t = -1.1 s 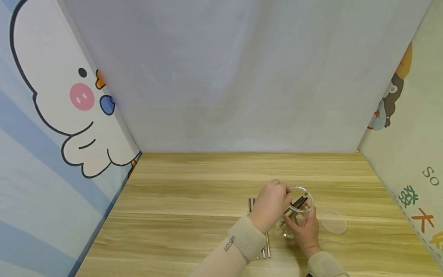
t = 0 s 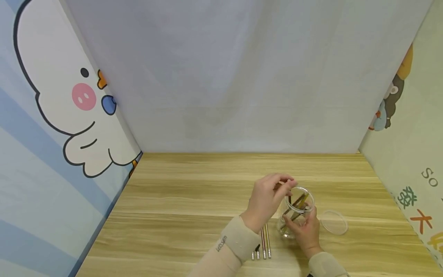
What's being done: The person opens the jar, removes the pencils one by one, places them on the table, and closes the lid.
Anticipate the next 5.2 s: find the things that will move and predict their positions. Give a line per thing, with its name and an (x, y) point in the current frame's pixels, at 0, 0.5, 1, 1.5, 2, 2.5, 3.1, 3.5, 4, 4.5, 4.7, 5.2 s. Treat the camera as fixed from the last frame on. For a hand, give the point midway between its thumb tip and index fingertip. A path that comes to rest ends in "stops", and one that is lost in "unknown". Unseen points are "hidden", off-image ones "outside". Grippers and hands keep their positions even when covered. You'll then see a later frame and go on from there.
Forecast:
black pencil with silver tip: (289, 199) (290, 189) (277, 174) (261, 173) (250, 192) (245, 214) (244, 226) stops
left hand: (289, 180) (284, 174) (267, 157) (249, 148) (245, 162) (242, 183) (242, 196) (242, 199) stops

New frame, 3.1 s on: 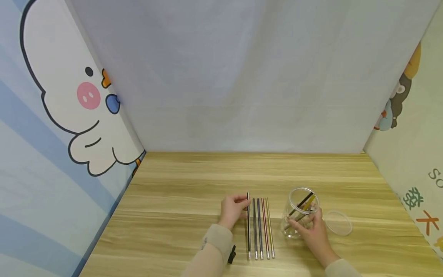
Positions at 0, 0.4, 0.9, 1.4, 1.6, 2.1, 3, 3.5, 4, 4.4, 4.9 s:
left hand: (245, 196) (246, 198) (247, 200) (248, 201) (248, 201) (248, 201) (247, 202) (247, 202) (249, 196) (254, 193) (265, 191)
right hand: (290, 207) (291, 206) (293, 203) (292, 197) stops

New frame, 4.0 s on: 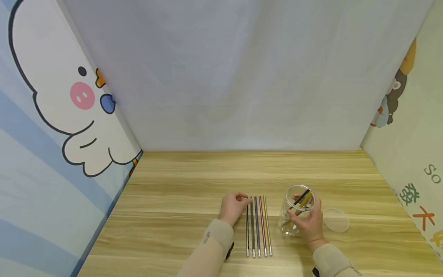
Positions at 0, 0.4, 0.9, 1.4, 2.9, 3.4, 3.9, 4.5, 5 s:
dark striped pencil: hidden hidden hidden hidden hidden hidden hidden (299, 191) (293, 184)
left hand: (246, 195) (251, 191) (262, 190) (271, 189) (303, 205) (301, 204) (302, 202) (296, 188) (289, 178)

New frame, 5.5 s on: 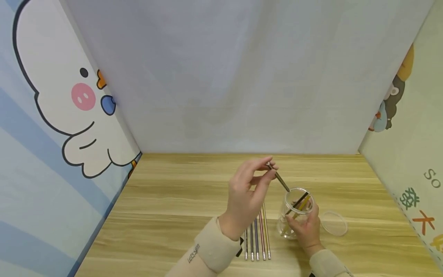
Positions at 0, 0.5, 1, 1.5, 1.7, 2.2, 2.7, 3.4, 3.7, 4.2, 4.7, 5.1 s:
dark striped pencil: (279, 178) (247, 180) (226, 187) (224, 204) (228, 210) (230, 221) (233, 226) (237, 228) (236, 228) (239, 227) stops
left hand: (268, 164) (242, 161) (222, 166) (218, 178) (222, 183) (227, 190) (232, 195) (238, 199) stops

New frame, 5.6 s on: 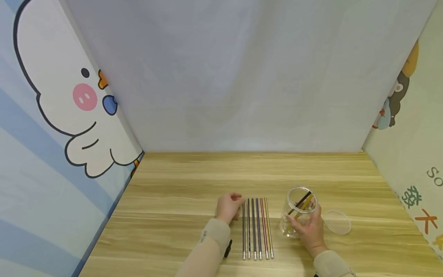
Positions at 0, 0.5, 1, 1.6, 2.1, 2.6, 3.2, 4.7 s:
left hand: (240, 194) (241, 191) (249, 187) (259, 184) (273, 188) (292, 195) (304, 202) (301, 192)

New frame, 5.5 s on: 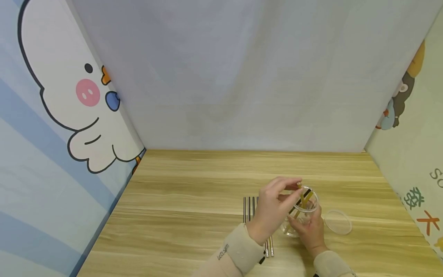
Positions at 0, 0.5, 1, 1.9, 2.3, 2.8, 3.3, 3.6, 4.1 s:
yellow pencil: (300, 190) (295, 190) (288, 183) (250, 170) (241, 180) (236, 191) (234, 204) (234, 213) (233, 223)
left hand: (295, 183) (289, 178) (276, 164) (242, 148) (237, 156) (234, 164) (234, 175) (233, 183) (232, 191)

